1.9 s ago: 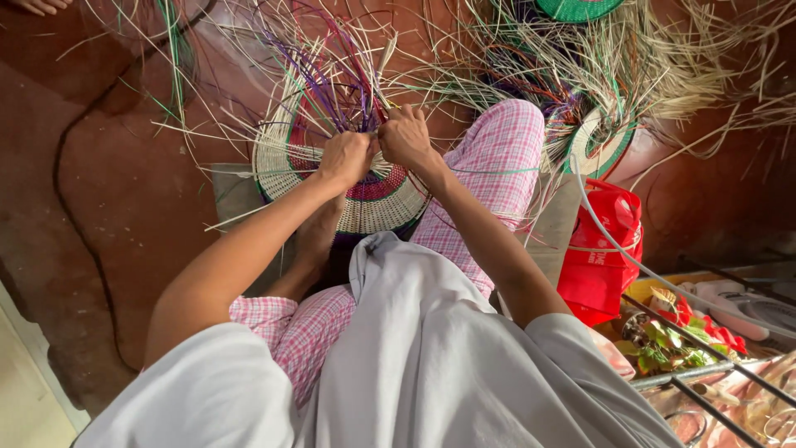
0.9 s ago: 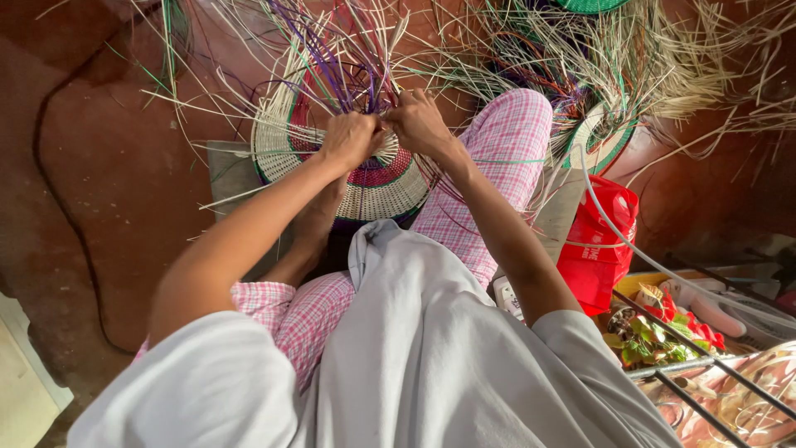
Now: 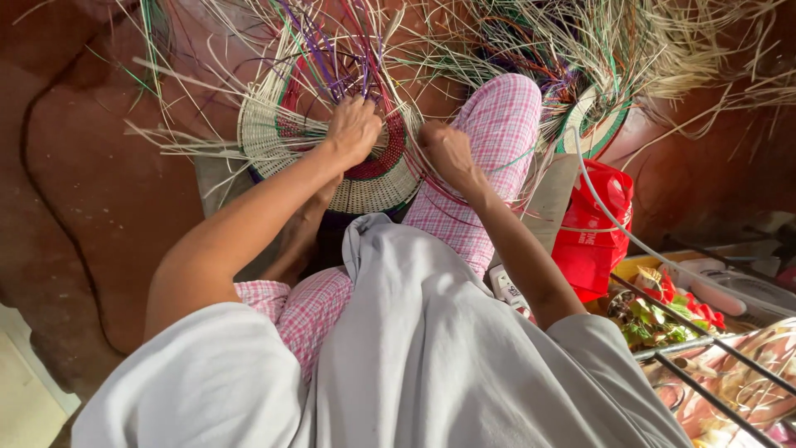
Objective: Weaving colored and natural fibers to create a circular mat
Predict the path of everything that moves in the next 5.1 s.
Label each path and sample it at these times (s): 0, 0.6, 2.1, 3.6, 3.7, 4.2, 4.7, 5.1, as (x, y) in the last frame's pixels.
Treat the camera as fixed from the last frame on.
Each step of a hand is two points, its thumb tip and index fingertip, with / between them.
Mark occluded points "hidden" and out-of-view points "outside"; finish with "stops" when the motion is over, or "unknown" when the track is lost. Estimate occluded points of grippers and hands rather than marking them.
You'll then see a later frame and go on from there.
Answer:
left hand: (370, 134)/(362, 134) (385, 135)/(372, 143) (390, 137)/(377, 139) (323, 169)/(316, 170) (297, 176)/(292, 177) (280, 192)/(273, 189) (416, 109)/(411, 119) (388, 37)/(389, 46)
right hand: (417, 149)/(422, 146) (390, 145)/(395, 147) (553, 138)/(547, 144) (418, 136)/(418, 129) (395, 135)/(397, 127) (394, 122)/(394, 120) (423, 70)/(422, 55) (420, 118)/(410, 90)

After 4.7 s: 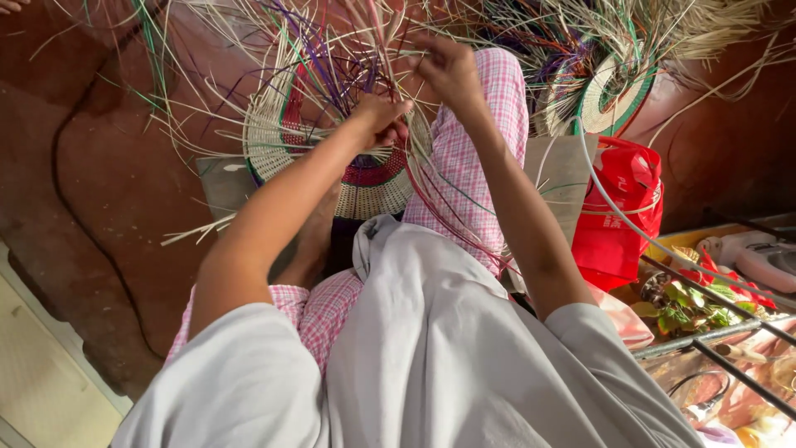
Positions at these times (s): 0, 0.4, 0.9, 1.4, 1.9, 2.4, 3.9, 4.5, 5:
left hand: (409, 106)/(405, 117) (372, 34)/(374, 43) outside (371, 71)/(375, 78) (388, 132)/(389, 130) (389, 126)/(386, 134) (386, 131)/(391, 129) (392, 123)/(389, 127) (397, 124)/(398, 124)
right hand: (410, 65)/(409, 49) (415, 114)/(403, 85) (411, 100)/(414, 106) (391, 147)/(389, 126) (380, 127)/(393, 118) (386, 114)/(395, 107) (396, 127)/(402, 124) (389, 115)/(399, 107) (393, 102)/(398, 92)

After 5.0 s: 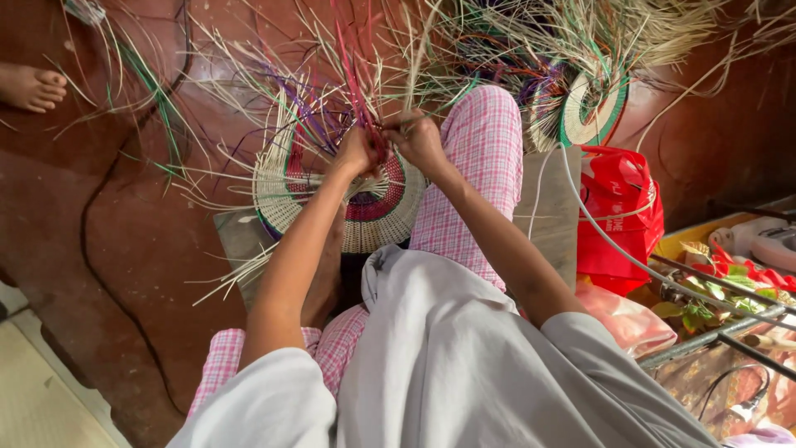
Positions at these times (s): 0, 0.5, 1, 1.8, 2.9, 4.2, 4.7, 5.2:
right hand: (385, 140)/(389, 131) (386, 135)/(392, 132) (391, 156)/(394, 149) (391, 133)/(394, 130) (399, 150)/(402, 143) (403, 144)/(397, 142) (402, 146)/(400, 139) (396, 132)/(395, 126)

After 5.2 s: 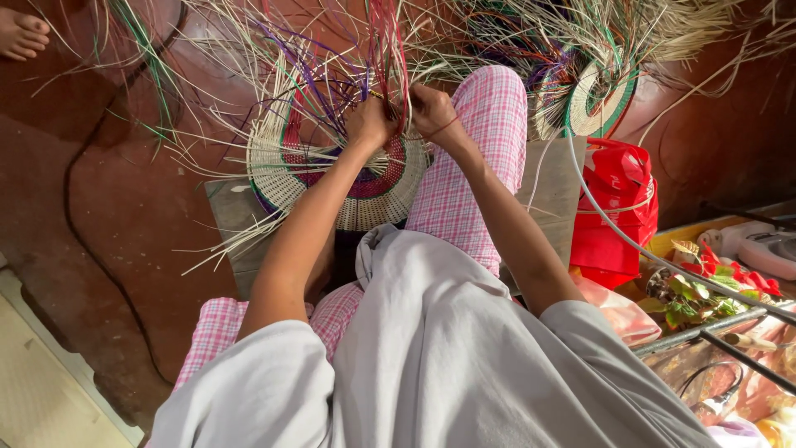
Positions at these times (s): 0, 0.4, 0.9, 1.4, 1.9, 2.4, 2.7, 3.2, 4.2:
left hand: (397, 124)/(391, 126) (386, 108)/(374, 115) (342, 41)/(341, 50) (380, 85)/(388, 65) (402, 129)/(405, 115) (402, 128)/(405, 119) (392, 108)/(384, 121) (401, 116)/(393, 112) (399, 114)/(393, 116)
right hand: (402, 108)/(402, 102) (410, 114)/(410, 118) (475, 136)/(476, 131) (539, 191)/(570, 154) (459, 107)/(448, 99) (409, 114)/(406, 112) (418, 102)/(412, 104) (467, 12)/(468, 11) (399, 133)/(403, 119)

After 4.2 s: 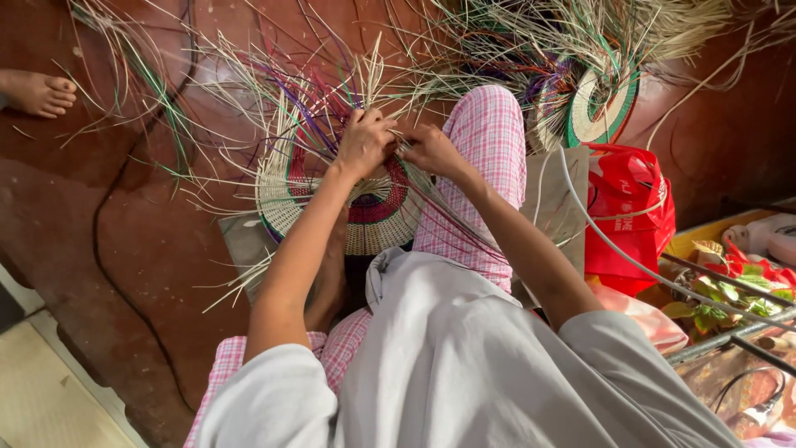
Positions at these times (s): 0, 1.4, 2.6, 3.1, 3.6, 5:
left hand: (395, 140)/(390, 141) (400, 128)/(398, 127) (393, 128)/(389, 128) (380, 183)/(375, 181) (302, 255)/(299, 258) (375, 149)/(368, 160)
right hand: (395, 158)/(398, 145) (413, 133)/(416, 131) (399, 144)/(398, 140) (403, 138)/(395, 131) (403, 144)/(403, 140) (413, 83)/(393, 97)

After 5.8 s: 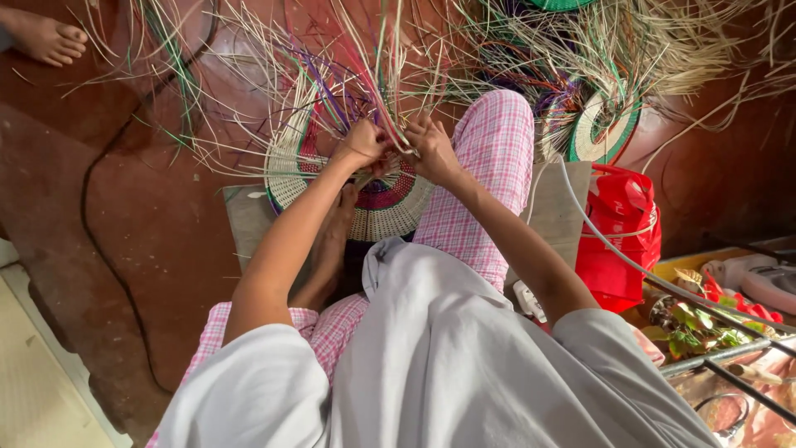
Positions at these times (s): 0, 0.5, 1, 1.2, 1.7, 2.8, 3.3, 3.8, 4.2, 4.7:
left hand: (397, 149)/(385, 148) (398, 151)/(397, 153) (392, 146)/(386, 146) (382, 141)/(384, 141) (395, 142)/(392, 143) (403, 137)/(403, 134) (401, 139)/(397, 136) (404, 137)/(398, 136) (415, 129)/(385, 112) (407, 125)/(375, 112)
right hand: (398, 155)/(404, 149) (396, 147)/(409, 137) (398, 147)/(405, 138) (399, 132)/(401, 125) (399, 145)/(403, 138) (399, 132)/(407, 131) (399, 124)/(405, 121) (410, 129)/(413, 129) (410, 138)/(419, 134) (410, 140)/(412, 135)

